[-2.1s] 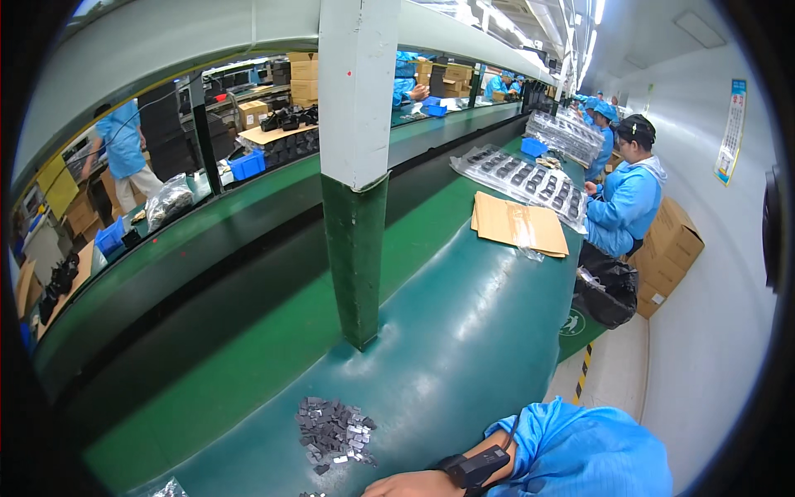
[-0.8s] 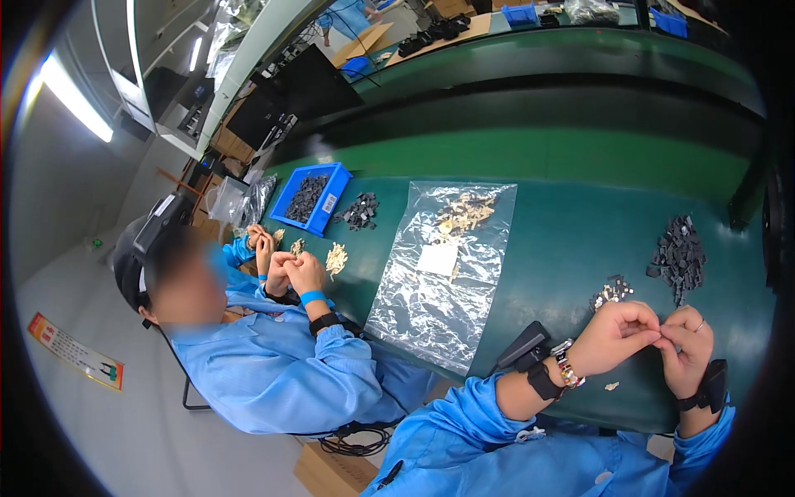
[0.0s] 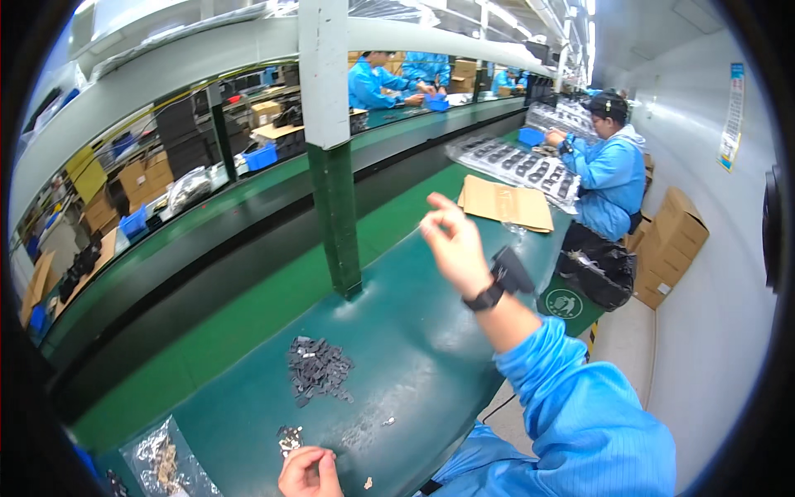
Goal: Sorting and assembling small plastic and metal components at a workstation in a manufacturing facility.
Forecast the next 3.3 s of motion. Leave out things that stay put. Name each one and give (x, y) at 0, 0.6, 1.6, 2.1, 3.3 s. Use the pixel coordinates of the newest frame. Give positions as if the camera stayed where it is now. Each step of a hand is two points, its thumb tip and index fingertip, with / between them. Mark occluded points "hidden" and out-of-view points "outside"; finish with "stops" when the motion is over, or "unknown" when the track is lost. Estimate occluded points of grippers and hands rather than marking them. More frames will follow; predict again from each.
left hand: (328, 457)/(323, 452) (345, 468)/(341, 461) (306, 458)/(313, 449) (306, 458)/(316, 456) (316, 458)/(323, 455)
right hand: (422, 228)/(424, 225) (423, 218)/(426, 213) (321, 456)/(309, 453) (320, 455)/(306, 448) (320, 461)/(303, 457)

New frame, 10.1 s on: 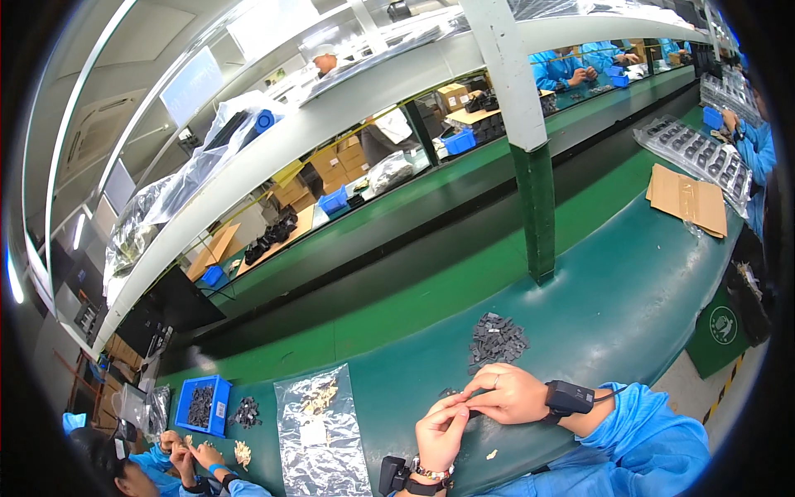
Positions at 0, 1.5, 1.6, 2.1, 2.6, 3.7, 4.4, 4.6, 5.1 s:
left hand: (467, 411)/(469, 404) (471, 412)/(473, 405) (471, 412)/(472, 404) (469, 409)/(471, 403) (416, 399)/(421, 391) (401, 390)/(415, 394) outside outside (436, 436)/(427, 422)
right hand: (475, 411)/(469, 406) (480, 408)/(473, 406) (480, 407)/(474, 405) (536, 380)/(533, 383) (719, 323)/(717, 321) (743, 328)/(743, 322) (547, 415)/(539, 392) (543, 418)/(534, 394) (529, 400)/(517, 386)

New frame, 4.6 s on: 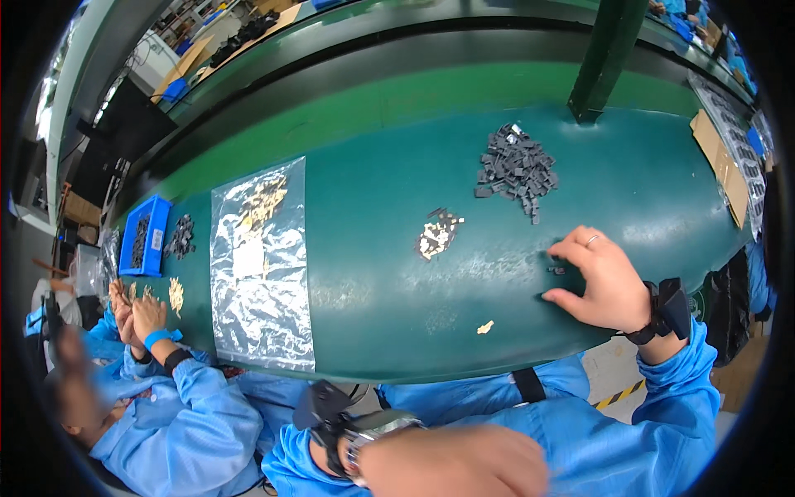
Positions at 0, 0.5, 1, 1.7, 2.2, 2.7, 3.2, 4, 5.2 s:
black and gold adhesive flex strip: hidden hidden hidden (424, 248) (468, 301) (471, 346) (471, 353) (478, 359) (477, 359)
left hand: outside (413, 279)/(406, 255) (417, 260)/(411, 240) (421, 253)/(416, 246) (461, 313)/(462, 304) (460, 354)/(468, 351) (467, 358)/(473, 357) (465, 357)/(470, 355) (463, 357)/(465, 355)
right hand: (556, 293)/(555, 255) (548, 261)/(540, 235) (484, 274)/(472, 255) (486, 259)/(477, 241) (492, 311)/(484, 293) (495, 354)/(487, 346) (487, 359)/(482, 347) (491, 354)/(482, 352) (490, 353)/(488, 354)

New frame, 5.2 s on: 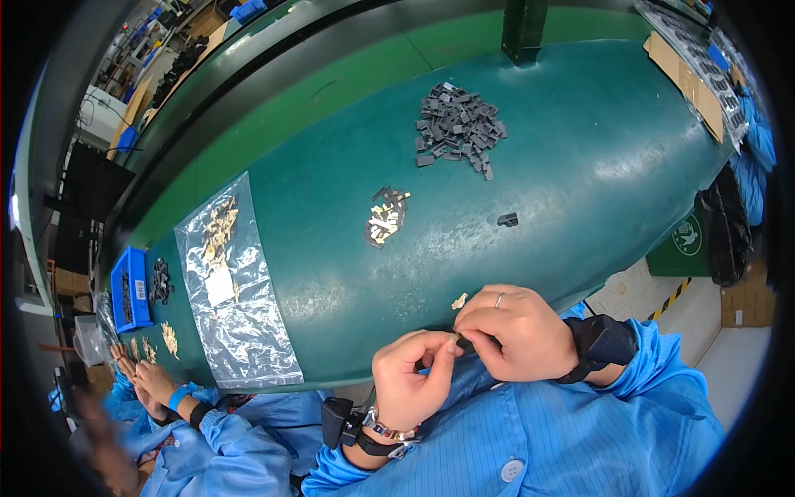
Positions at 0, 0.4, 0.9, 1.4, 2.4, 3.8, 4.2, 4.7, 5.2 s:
black and gold adhesive flex strip: (461, 342) (444, 329) (456, 335) (451, 333) (488, 296) (461, 341) (470, 246) (471, 144) (461, 293)
small dark gray plastic housing: hidden hidden hidden hidden hidden hidden hidden (483, 160) (451, 312)
left hand: (446, 341)/(449, 339) (437, 336)/(439, 336) (447, 340)/(453, 340) (448, 343)/(444, 336) (442, 318)/(445, 316) (450, 353)/(447, 351) (435, 342)/(436, 322) (426, 336)/(438, 315) (442, 321)/(441, 303)
right hand: (471, 333)/(469, 334) (483, 314)/(470, 304) (470, 340)/(460, 333) (466, 338)/(462, 340) (500, 305)/(499, 302) (487, 340)/(483, 336) (485, 325)/(482, 319) (501, 174)/(485, 149) (471, 314)/(468, 300)

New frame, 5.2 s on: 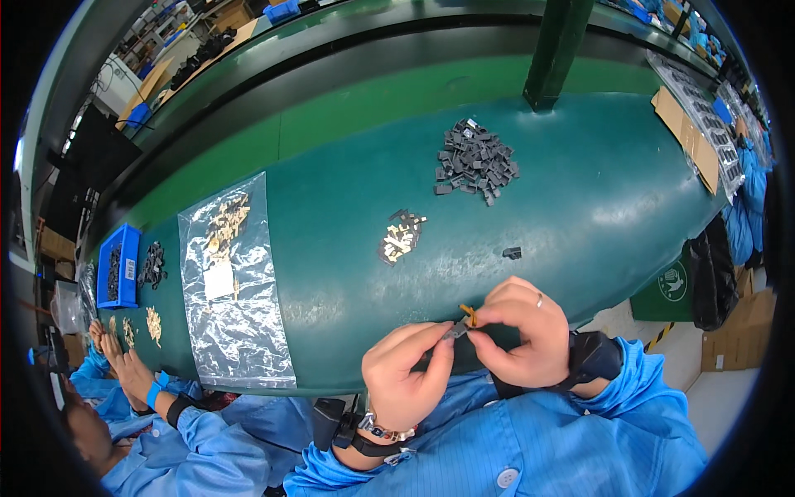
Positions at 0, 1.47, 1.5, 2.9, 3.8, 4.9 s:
black and gold adhesive flex strip: (468, 313) (462, 332) (462, 333) (529, 248) hidden (529, 249)
small dark gray plastic housing: (456, 331) (456, 340) (455, 341) (527, 248) hidden (527, 249)
black and gold adhesive flex strip: hidden hidden hidden hidden (417, 229) (429, 327)
left hand: (444, 339)/(446, 322) (429, 347)/(441, 337) (430, 347)/(443, 339) (431, 340)/(422, 341) (448, 343)/(444, 339) (434, 334)/(438, 325)
right hand: (474, 334)/(476, 319) (465, 343)/(462, 337) (466, 344)/(463, 338) (530, 262)/(529, 240) (433, 230)/(430, 222) (457, 332)/(448, 324)

